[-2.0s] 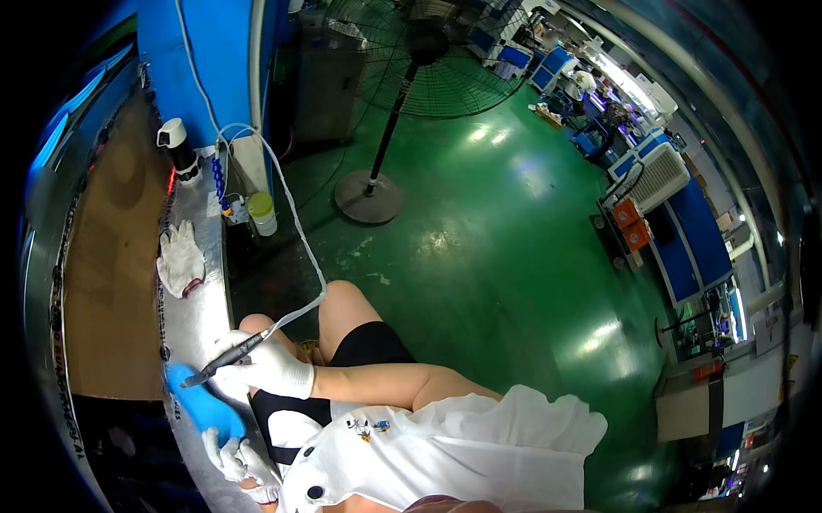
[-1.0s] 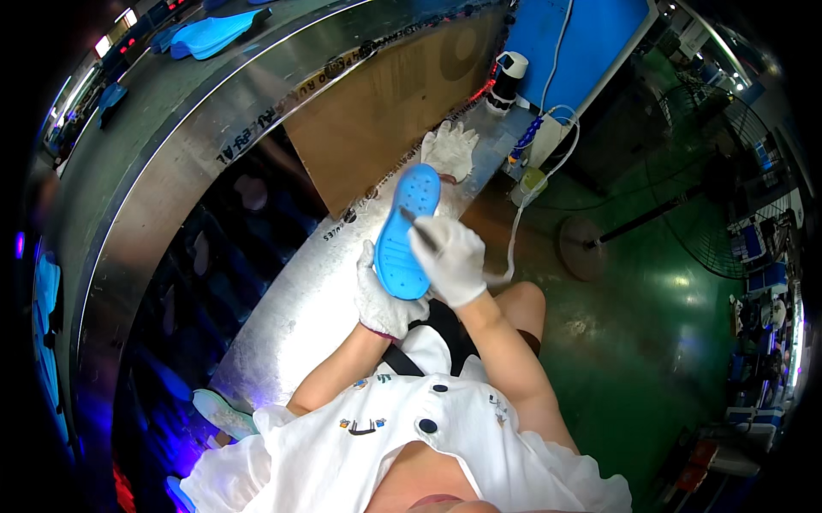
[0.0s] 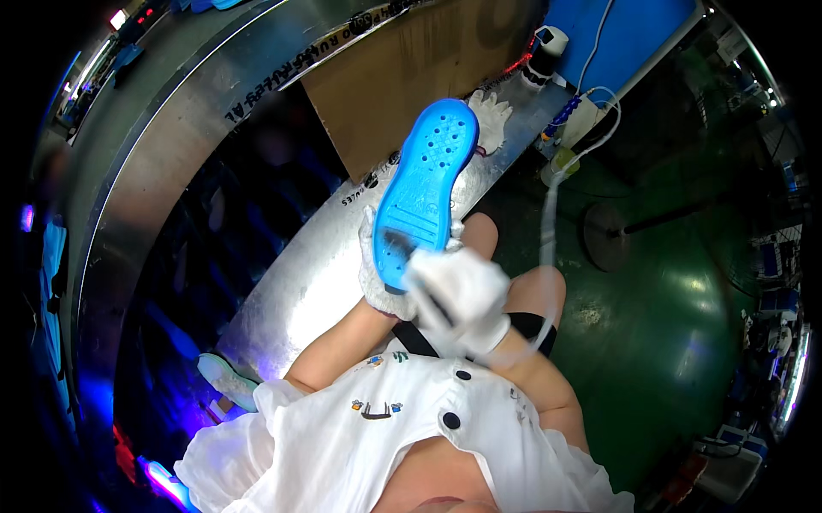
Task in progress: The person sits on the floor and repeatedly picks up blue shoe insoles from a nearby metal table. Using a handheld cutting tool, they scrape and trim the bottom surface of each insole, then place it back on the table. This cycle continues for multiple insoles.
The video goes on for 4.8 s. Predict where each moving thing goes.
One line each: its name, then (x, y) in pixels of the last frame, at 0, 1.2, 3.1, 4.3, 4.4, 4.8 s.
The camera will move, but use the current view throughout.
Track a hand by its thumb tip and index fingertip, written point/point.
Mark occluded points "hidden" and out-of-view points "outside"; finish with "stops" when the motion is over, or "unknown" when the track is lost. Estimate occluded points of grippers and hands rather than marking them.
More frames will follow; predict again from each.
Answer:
black brush tool with hose: (426, 285) (437, 317) (463, 268) (510, 239) (508, 243) (483, 238)
blue shoe insole: (423, 192) (442, 230) (152, 64) stops
blue shoe insole: hidden hidden hidden (400, 232) (402, 233) (403, 205)
left hand: (360, 209)/(437, 203) (411, 192)/(427, 192) (318, 175)/(335, 139) (403, 291)/(395, 283) (394, 263)/(381, 249) (374, 214)/(425, 217)
right hand: (418, 281)/(418, 266) (436, 309)/(428, 294) (449, 279)/(459, 260) (503, 241)/(508, 228) (504, 242)/(510, 231) (474, 235)/(479, 226)

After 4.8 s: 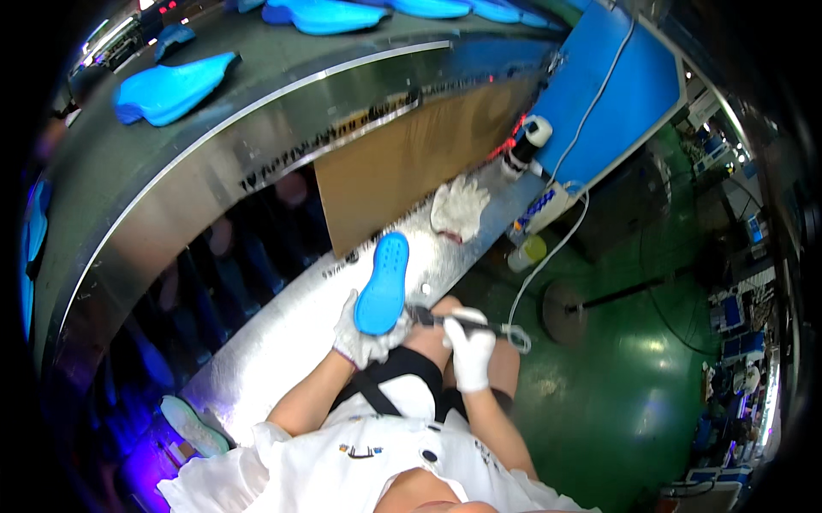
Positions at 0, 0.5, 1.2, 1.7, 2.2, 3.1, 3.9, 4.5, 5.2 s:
black brush tool with hose: (456, 323) (443, 311) (411, 369) (427, 360) (437, 378) (441, 362) (443, 333) (454, 360) (481, 330)
blue shoe insole: (383, 285) (418, 283) (416, 280) (437, 307) (432, 321) (406, 308) (420, 278) hidden hidden
left hand: (352, 288)/(401, 297) (364, 294)/(421, 294) (363, 281)/(433, 286) (380, 273)/(426, 293) (401, 285)/(423, 295) (382, 294)/(401, 282) (354, 266)/(408, 269) (111, 111)/(140, 48) (158, 277)/(134, 264)
right hand: (448, 320)/(453, 312) (435, 313)/(441, 295) (408, 365)/(409, 354) (418, 364)/(415, 355) (420, 377)/(413, 366) (450, 375)/(434, 358) (433, 332)/(434, 323) (443, 368)/(451, 353) (473, 334)/(473, 314)

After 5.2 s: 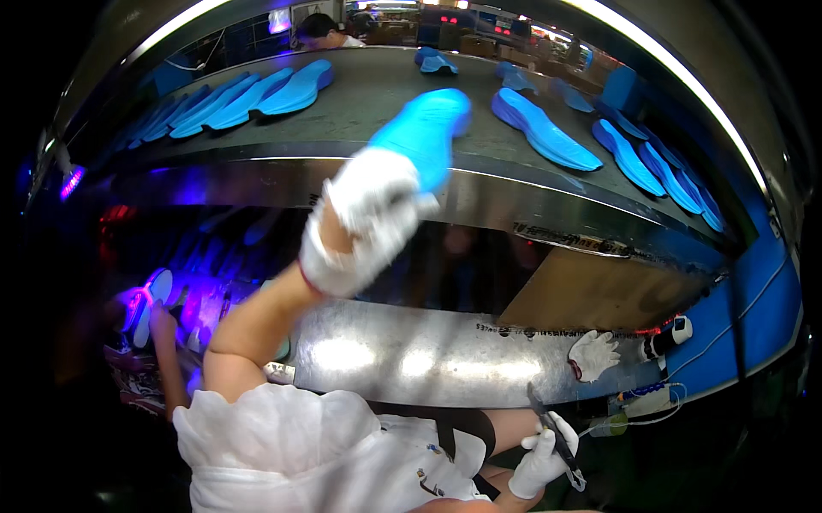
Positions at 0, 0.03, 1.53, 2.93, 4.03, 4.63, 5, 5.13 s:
black brush tool with hose: (554, 432) (554, 432) (495, 407) (518, 411) (504, 425) (510, 432) (518, 450) (532, 438)
blue shoe insole: (419, 141) (428, 151) (527, 366) (527, 355) (519, 399) (520, 379) (532, 327) (526, 196)
left hand: (420, 214)/(415, 192) (423, 248)/(430, 224) (491, 348)/(527, 386) (506, 342)/(534, 370) (530, 355)/(531, 374) (526, 334)/(530, 343) (510, 267)/(546, 295) (468, 156)/(553, 208)
right hand: (548, 430)/(556, 418) (549, 429)/(558, 418) (496, 405)/(504, 393) (491, 406)/(506, 402) (491, 430)/(497, 413) (506, 441)/(507, 421) (502, 451)/(516, 436) (507, 437)/(525, 426)

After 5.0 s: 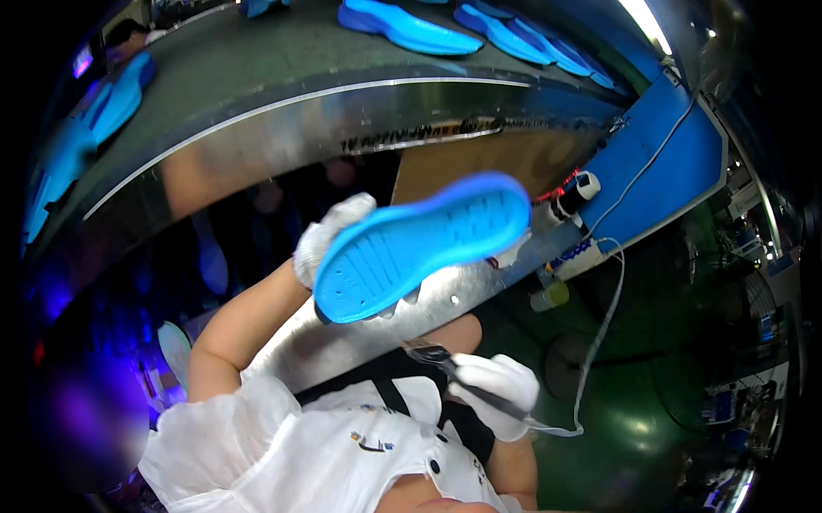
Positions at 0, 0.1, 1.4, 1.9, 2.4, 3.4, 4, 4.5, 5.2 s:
black brush tool with hose: (469, 381) (477, 363) (495, 348) (469, 309) (442, 361) (456, 337) (422, 355) (420, 351) (426, 366)
blue shoe insole: (419, 246) (354, 106) (362, 43) stops
blue shoe insole: (122, 96) (122, 96) (236, 165) (423, 304) (427, 294) (439, 270) (450, 276) (445, 315) (442, 321)
left hand: (361, 196)/(418, 207) (254, 97)/(383, 109) (266, 313)/(266, 299) (382, 298)/(396, 302) (390, 291)/(428, 308) (393, 265)/(451, 284) (402, 252)/(455, 281) (412, 263)/(415, 279) (416, 276)/(412, 288)
right hand: (454, 387)/(458, 369) (451, 371)/(462, 355) (484, 345)/(488, 335) (459, 306)/(462, 305) (428, 347)/(433, 341) (429, 347)/(436, 337) (413, 358)/(419, 346) (399, 359)/(402, 346) (416, 361)/(417, 351)

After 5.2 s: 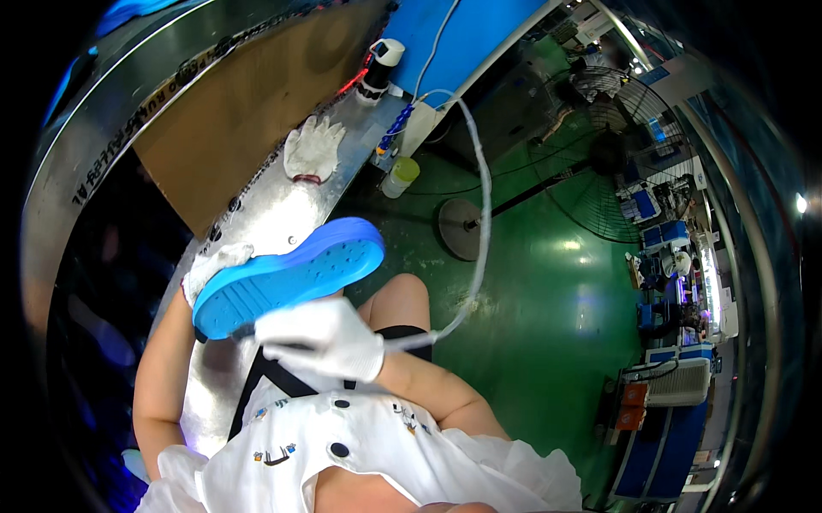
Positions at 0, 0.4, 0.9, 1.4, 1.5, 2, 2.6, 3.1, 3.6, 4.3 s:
black brush tool with hose: (289, 344) (290, 337) (306, 319) (321, 326) (317, 323) (278, 333) (314, 353) (300, 320) (334, 310) (338, 289)
blue shoe insole: (289, 278) (289, 271) (284, 264) (290, 260) (287, 255) (295, 252) (279, 262) (253, 254) (246, 246) hidden
left hand: (244, 248)/(250, 260) (245, 238)/(259, 249) (234, 245)/(241, 243) (259, 224)/(280, 222) (243, 228)/(259, 224) (253, 231)/(276, 227) (234, 234)/(252, 226) (216, 236)/(228, 234) (198, 226)/(229, 238) unknown
right hand: (278, 345)/(270, 335) (288, 344)/(282, 336) (290, 341)/(281, 328) (319, 331)/(304, 319) (317, 336)/(302, 327) (276, 359)/(260, 344) (311, 351)/(286, 339) (311, 332)/(284, 319) (324, 324)/(314, 312) (322, 299)/(323, 276)

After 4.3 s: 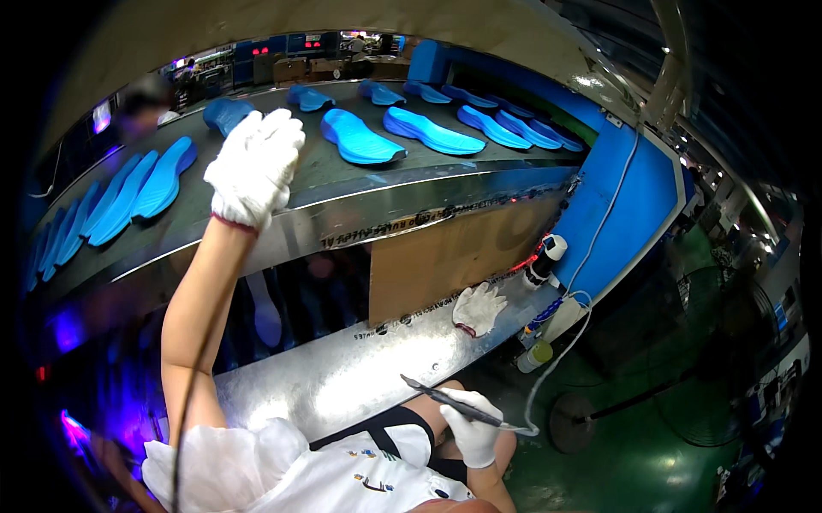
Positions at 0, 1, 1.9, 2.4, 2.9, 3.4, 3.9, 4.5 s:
black brush tool with hose: (456, 405) (446, 111) (562, 253) (528, 337) (535, 344) (542, 353) (570, 349) (572, 349)
blue shoe insole: (433, 131) (433, 131) (433, 131) (485, 122) (526, 151) (522, 152) (486, 323) (483, 351)
blue shoe insole: (360, 137) (422, 129) (461, 135) stops
left hand: (248, 113)/(284, 107) (402, 131)/(399, 121) (483, 121)/(471, 118) (518, 146)/(512, 142) (527, 155)/(519, 131) (498, 137)/(532, 147) (460, 316)/(503, 332) (466, 375)/(490, 364)
right hand: (441, 407)/(451, 392) (432, 117)/(439, 114) (571, 258)/(569, 250) (530, 338)/(530, 332) (535, 346)/(536, 338) (543, 352)/(543, 344) (565, 345)/(567, 336) (564, 342)/(571, 334)

